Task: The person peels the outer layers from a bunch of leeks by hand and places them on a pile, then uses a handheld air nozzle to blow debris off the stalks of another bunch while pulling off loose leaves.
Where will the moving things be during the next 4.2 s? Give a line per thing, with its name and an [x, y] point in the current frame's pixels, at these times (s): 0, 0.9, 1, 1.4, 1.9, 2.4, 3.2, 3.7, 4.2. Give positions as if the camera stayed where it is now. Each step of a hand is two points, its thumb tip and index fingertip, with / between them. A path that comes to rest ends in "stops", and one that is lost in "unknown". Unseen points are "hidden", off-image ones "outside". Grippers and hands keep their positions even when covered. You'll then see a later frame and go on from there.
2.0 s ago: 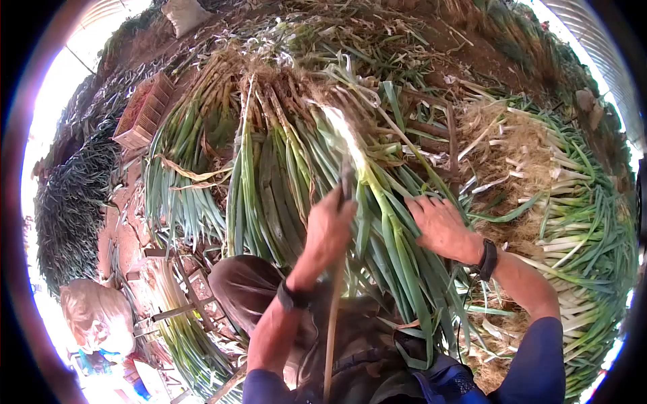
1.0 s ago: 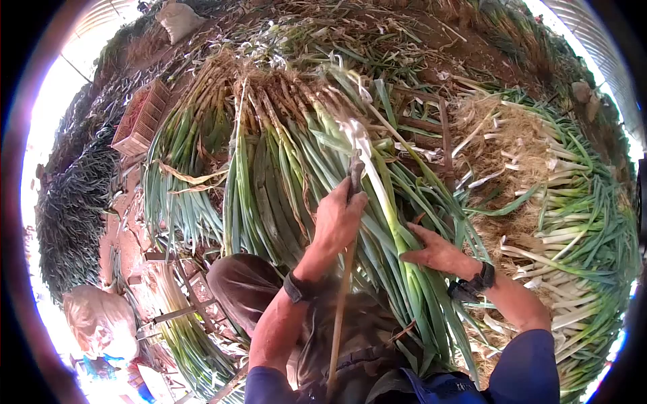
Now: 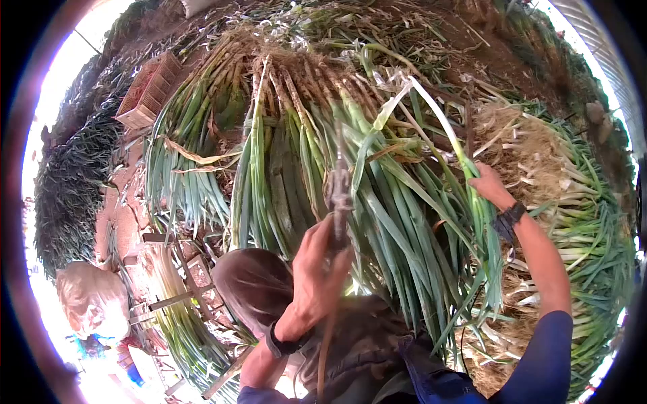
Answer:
air nozzle with hose: [340, 197] [348, 219] [362, 224] [401, 246] [387, 185] [404, 273] [377, 165] [447, 213] [358, 228]
thick leek with broad leaves: hidden [395, 163] [404, 170] [419, 223] [423, 225] [421, 232] [417, 236] [502, 154] [466, 195]
left hand: [348, 250]/[335, 214] [354, 267]/[343, 233] [364, 272]/[353, 237] [402, 289]/[390, 259] [392, 215]/[383, 201] [403, 322]/[397, 290] [384, 180]/[377, 178] [426, 253]/[426, 222] [364, 270]/[351, 238]
right hand: [470, 180]/[470, 169] [399, 174]/[409, 149] [408, 186]/[417, 158] [423, 251]/[438, 226] [427, 251]/[434, 224] [423, 263]/[427, 231] [425, 269]/[434, 240] [513, 199]/[508, 161] [478, 201]/[476, 186]

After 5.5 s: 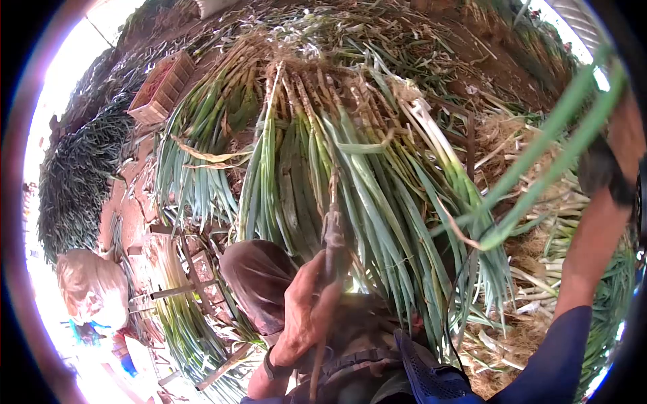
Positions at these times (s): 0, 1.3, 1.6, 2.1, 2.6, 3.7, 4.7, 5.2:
air nozzle with hose: [334, 234] [387, 247] [396, 216] [379, 185] [382, 243] [382, 204] [367, 212] [320, 231]
long green leek: [576, 121] [415, 212] [421, 220] [415, 217] [408, 218] [459, 183] hidden hidden
small bunch of leeks: hidden hidden hidden hidden hidden hidden [452, 143] [371, 219]
left hand: [335, 281]/[324, 249] [387, 287]/[375, 257] [399, 248]/[387, 223] [383, 201]/[373, 188] [379, 275]/[372, 247] [381, 243]/[373, 215] [367, 258]/[356, 226] [324, 279]/[312, 251]

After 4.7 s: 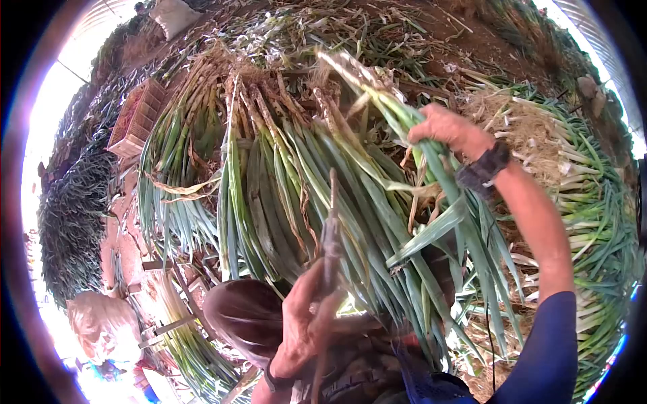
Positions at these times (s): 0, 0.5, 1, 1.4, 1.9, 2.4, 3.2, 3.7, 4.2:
air nozzle with hose: [332, 240] [283, 268] [328, 282] [341, 287] [308, 202] [324, 249] [312, 264] [338, 274] [346, 238]
small bunch of leeks: [425, 141] [337, 248] [341, 230] [350, 248] [362, 270] [383, 268] [450, 185] stops
leek with yellowed outer leaf: hidden hidden hidden hidden hidden hidden [383, 226] [372, 214] [377, 231]
left hand: [335, 293]/[322, 257] [293, 318]/[280, 288] [336, 322]/[319, 293] [352, 328]/[333, 299] [319, 222]/[306, 204] [331, 284]/[320, 256] [320, 308]/[305, 277] [347, 321]/[330, 290] [354, 270]/[340, 246]
right hand: [409, 140]/[408, 136] [343, 293]/[349, 258] [341, 240]/[356, 231] [355, 261]/[369, 249] [378, 287]/[387, 277] [395, 277]/[389, 264] [444, 184]/[443, 176] [376, 213]/[368, 186] [401, 240]/[386, 221]

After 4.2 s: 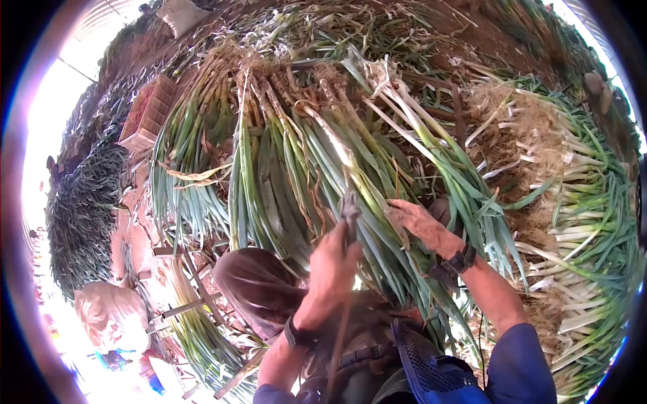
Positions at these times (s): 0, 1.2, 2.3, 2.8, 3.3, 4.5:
air nozzle with hose: [350, 212] [344, 223] [336, 240] [328, 163] [339, 193] [344, 247]
leek with yellowed outer leaf: [379, 207] [384, 165] [391, 183] [414, 156] [439, 161] [421, 164]
left hand: [357, 243]/[344, 221] [342, 261]/[335, 236] [335, 282]/[328, 255] [331, 193]/[327, 172] [341, 229]/[331, 205] [349, 293]/[336, 264]
right hand: [402, 216]/[389, 201] [372, 127]/[372, 134] [280, 70]/[290, 82] [382, 129]/[387, 126] [418, 142]/[425, 130] [357, 219]/[370, 195]

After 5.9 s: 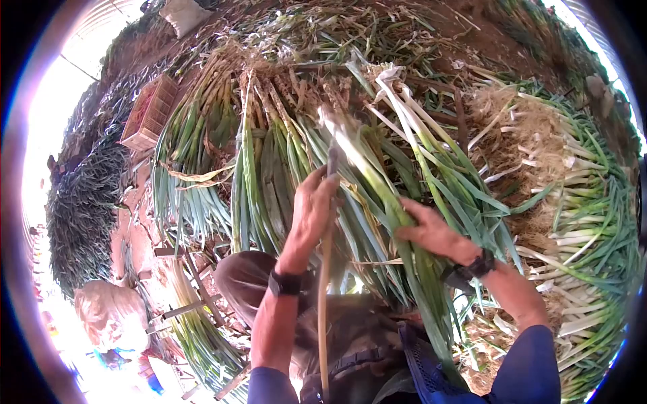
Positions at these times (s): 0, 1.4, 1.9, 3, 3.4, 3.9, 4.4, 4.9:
air nozzle with hose: [333, 162] [259, 199] [310, 216] [335, 171] [348, 206] [352, 186] [337, 168] [349, 167]
long green leek: [394, 210] [386, 155] hidden hidden hidden hidden hidden hidden
leek with dry brown leaves: hidden [318, 153] [348, 166] [384, 218] [404, 232] [410, 240] [422, 224] [446, 165]
left hand: [335, 176]/[334, 167] [268, 228]/[264, 212] [319, 256]/[307, 228] [342, 193]/[336, 181] [354, 241]/[345, 218] [358, 208]/[348, 194] [346, 191]/[333, 179] [351, 204]/[343, 179]
right hand: [394, 230]/[388, 199] [302, 175]/[308, 146] [346, 179]/[329, 152] [392, 236]/[382, 196] [411, 252]/[396, 210] [422, 256]/[403, 226] [429, 228]/[407, 206] [458, 179]/[441, 156]

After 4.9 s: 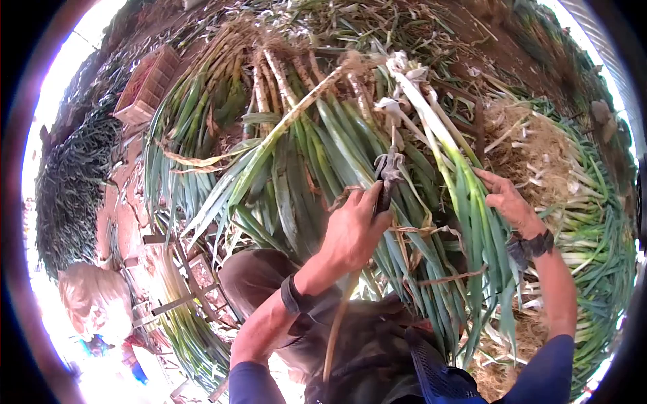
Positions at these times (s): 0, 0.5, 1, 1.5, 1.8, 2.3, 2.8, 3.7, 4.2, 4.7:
air nozzle with hose: [388, 174] [263, 154] [210, 167] [329, 228] [386, 291] [392, 254] [391, 220] [391, 186] [383, 192] [256, 162]
leek with dry brown leaves: [465, 177] [459, 165] [459, 165] [459, 165] [459, 165] [459, 165] [459, 165] [459, 165] hidden hidden
leek with long pale stalk: [263, 151] [263, 151] [291, 133] [412, 213] [404, 237] [403, 234] [403, 241] [427, 264] [528, 161] [450, 152]
left hand: [388, 215]/[378, 186] [280, 197]/[258, 167] [227, 207]/[216, 184] [332, 278]/[312, 238] [388, 335]/[374, 303] [393, 290]/[381, 262] [392, 251]/[383, 229] [399, 206]/[388, 198] [389, 233]/[375, 202] [270, 186]/[254, 167]
right hand: [487, 198]/[472, 172] [282, 157]/[277, 154] [298, 100]/[316, 99] [391, 201]/[395, 173] [411, 231]/[409, 204] [412, 230]/[407, 207] [405, 256]/[410, 232] [424, 292]/[427, 241] [526, 157]/[540, 112] [356, 134]/[357, 107]

